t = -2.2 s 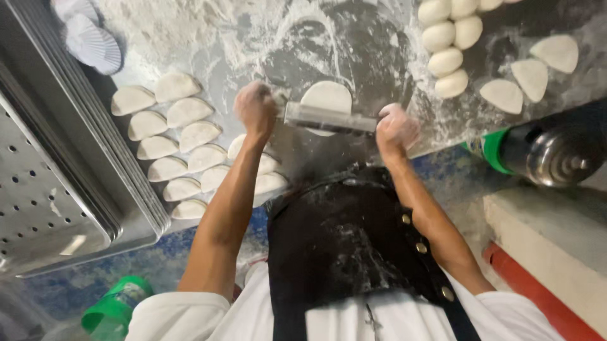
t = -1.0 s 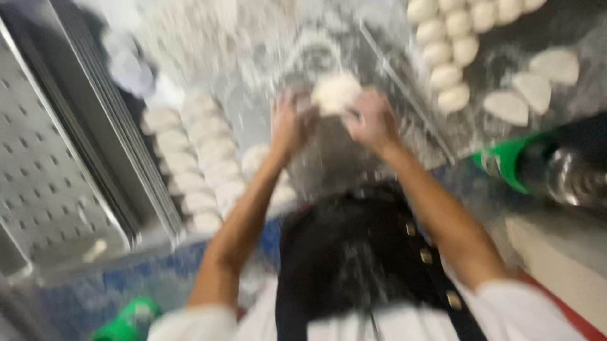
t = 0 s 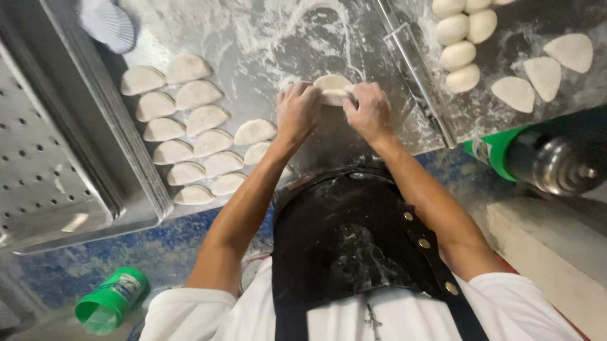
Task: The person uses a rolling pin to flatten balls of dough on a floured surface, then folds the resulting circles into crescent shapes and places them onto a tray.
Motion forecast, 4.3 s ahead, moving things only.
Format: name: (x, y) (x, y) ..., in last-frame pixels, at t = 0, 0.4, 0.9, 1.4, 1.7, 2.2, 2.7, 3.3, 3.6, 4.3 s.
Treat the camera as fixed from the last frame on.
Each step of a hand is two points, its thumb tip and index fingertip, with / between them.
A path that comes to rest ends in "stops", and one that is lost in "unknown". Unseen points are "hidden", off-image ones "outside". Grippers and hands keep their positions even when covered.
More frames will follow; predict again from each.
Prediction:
piece of white dough: (332, 90) (332, 91) (331, 97) (347, 111) (369, 126) (482, 112) (492, 110) stops
piece of white dough: (481, 25) (481, 25) (481, 25) (481, 25) (481, 25) (481, 25) (481, 25) (526, 33) (493, 53) (308, 58)
left hand: (319, 102)/(320, 94) (318, 111)/(313, 87) (320, 95)/(319, 81) (333, 108)/(335, 105) (361, 113)/(360, 113) (429, 118)/(431, 103) (494, 188)/(501, 162) (415, 140)/(418, 130) (346, 118)/(346, 110) (322, 43)/(303, 13)
right hand: (344, 100)/(347, 94) (335, 110)/(340, 80) (339, 111)/(343, 87) (347, 114)/(352, 107) (367, 125)/(363, 112) (479, 112)/(487, 102) (487, 85)/(505, 72) (514, 34)/(528, 21) (483, 54)/(498, 37) (349, 75)/(348, 59)

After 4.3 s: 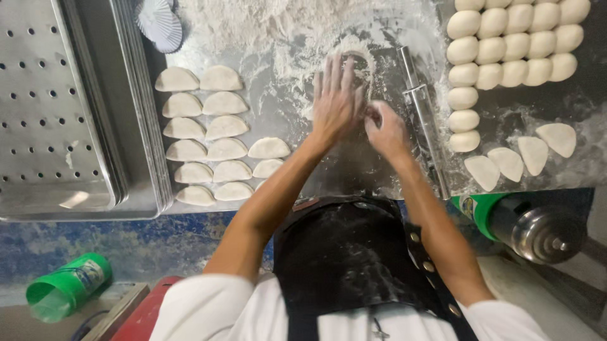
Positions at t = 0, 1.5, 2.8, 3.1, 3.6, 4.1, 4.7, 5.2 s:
steel rolling pin: (426, 125) (426, 125) (420, 131) (411, 127) (355, 144) (355, 139) (357, 117) (359, 101)
piece of white dough: (343, 99) (344, 102) (354, 136) (351, 133) (382, 115) stops
left hand: (355, 87)/(344, 60) (336, 92)/(329, 82) (346, 153)/(353, 129) (345, 148)/(348, 124) (287, 122)/(294, 122) (293, 116)/(296, 116) (291, 92)/(296, 94) (290, 79)/(292, 81)
right hand: (370, 118)/(371, 104) (408, 164)/(412, 154) (439, 183)/(446, 174) (439, 174)/(438, 167) (417, 138)/(408, 138) (418, 125)/(410, 128) (424, 95)/(416, 104) (417, 84)/(413, 91)

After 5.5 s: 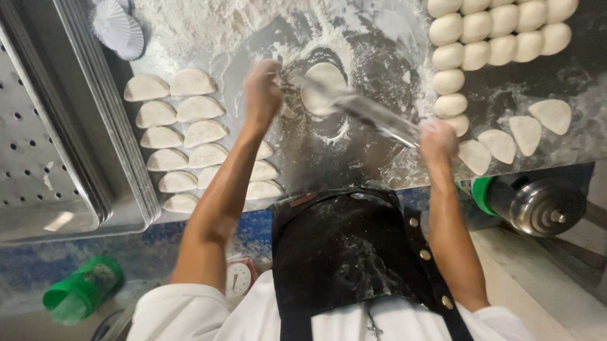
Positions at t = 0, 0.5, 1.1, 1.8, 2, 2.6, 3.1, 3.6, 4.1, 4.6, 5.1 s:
steel rolling pin: (374, 116) (362, 106) (326, 84) (325, 110) (322, 124) (410, 102) stops
piece of white dough: (323, 88) (323, 88) (323, 88) (323, 88) (323, 88) (321, 107) (363, 102) (338, 102) (328, 110) (324, 111) (327, 116)
left hand: (278, 86)/(284, 74) (288, 93)/(281, 82) (255, 81)/(258, 78) (257, 91)/(260, 89) (253, 89)/(259, 87) (312, 98)/(317, 93) (349, 143)/(359, 124) (290, 92)/(278, 65) (318, 123)/(313, 116) (317, 107)/(310, 107) (316, 117)/(317, 109)
right hand: (424, 123)/(422, 127) (418, 117)/(414, 121) (395, 54)/(386, 60) (387, 94)/(381, 99) (383, 121)/(378, 131) (402, 126)/(407, 111) (365, 87)/(372, 82) (341, 125)/(341, 121) (333, 119)/(336, 112) (328, 131)/(329, 109) (336, 121)/(336, 93)

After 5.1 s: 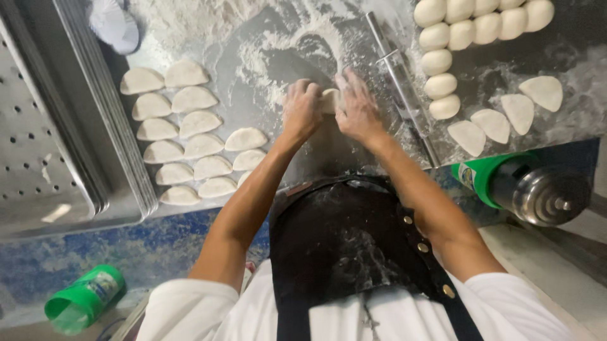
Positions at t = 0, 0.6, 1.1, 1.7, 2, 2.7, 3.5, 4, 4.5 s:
piece of white dough: (328, 100) (354, 134) (461, 96) (491, 69) (514, 76) stops
piece of white dough: (444, 106) (444, 106) (444, 106) (444, 106) (467, 91) (490, 96) (335, 97) (335, 100) (324, 103)
left hand: (316, 102)/(317, 94) (342, 123)/(342, 125) (345, 108)/(345, 107) (320, 124)/(321, 125) (318, 103)/(316, 110) (320, 95)/(321, 110) (437, 171)/(432, 172) (318, 84)/(310, 62) (329, 107)/(338, 78)
right hand: (337, 107)/(336, 78) (352, 124)/(349, 121) (453, 84)/(455, 80) (489, 60)/(495, 52) (463, 55)/(473, 47) (466, 92)/(481, 83) (330, 98)/(331, 78) (364, 146)/(344, 150) (367, 131)/(352, 130)

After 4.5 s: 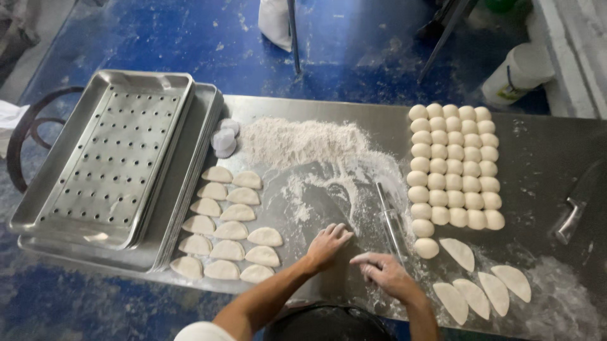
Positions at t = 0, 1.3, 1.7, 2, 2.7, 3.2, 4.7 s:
steel rolling pin: (394, 235) (394, 235) (394, 235) (394, 235) (415, 256) (369, 241) (345, 217)
left hand: (338, 251)/(350, 231) (319, 219)/(310, 199) (365, 214)/(373, 202) (341, 252)/(342, 234) (340, 244)/(334, 230) (313, 218)/(308, 202) (295, 203)/(297, 203)
right hand: (363, 269)/(351, 265) (404, 294)/(399, 285) (416, 311)/(411, 300) (410, 301)/(406, 292) (431, 316)/(439, 310) (411, 288)/(404, 290) (391, 215)/(387, 218)

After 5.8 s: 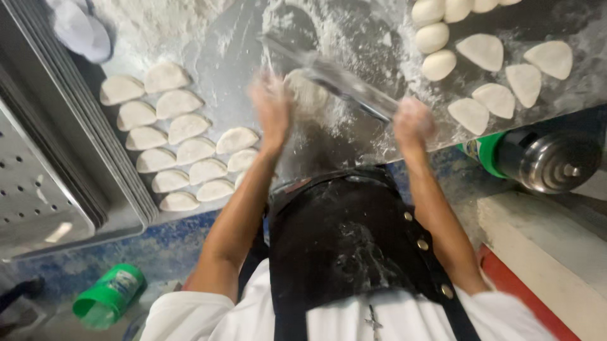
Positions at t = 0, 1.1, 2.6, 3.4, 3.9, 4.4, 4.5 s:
steel rolling pin: (351, 87) (314, 54) (383, 86) (322, 57) (391, 97) (323, 103) (318, 108)
piece of white dough: (305, 92) (305, 92) (307, 87) (320, 96) stops
left hand: (281, 79)/(265, 65) (238, 44)/(241, 43) (313, 102)/(312, 80) (245, 37)/(249, 35) (294, 64)/(294, 50) (235, 81)/(227, 72) (233, 83)/(235, 76)
right hand: (408, 102)/(403, 112) (383, 31)/(377, 43) (433, 118)/(426, 121) (394, 40)/(389, 45) (444, 129)/(438, 132) (389, 98)/(384, 105) (384, 100)/(377, 103)

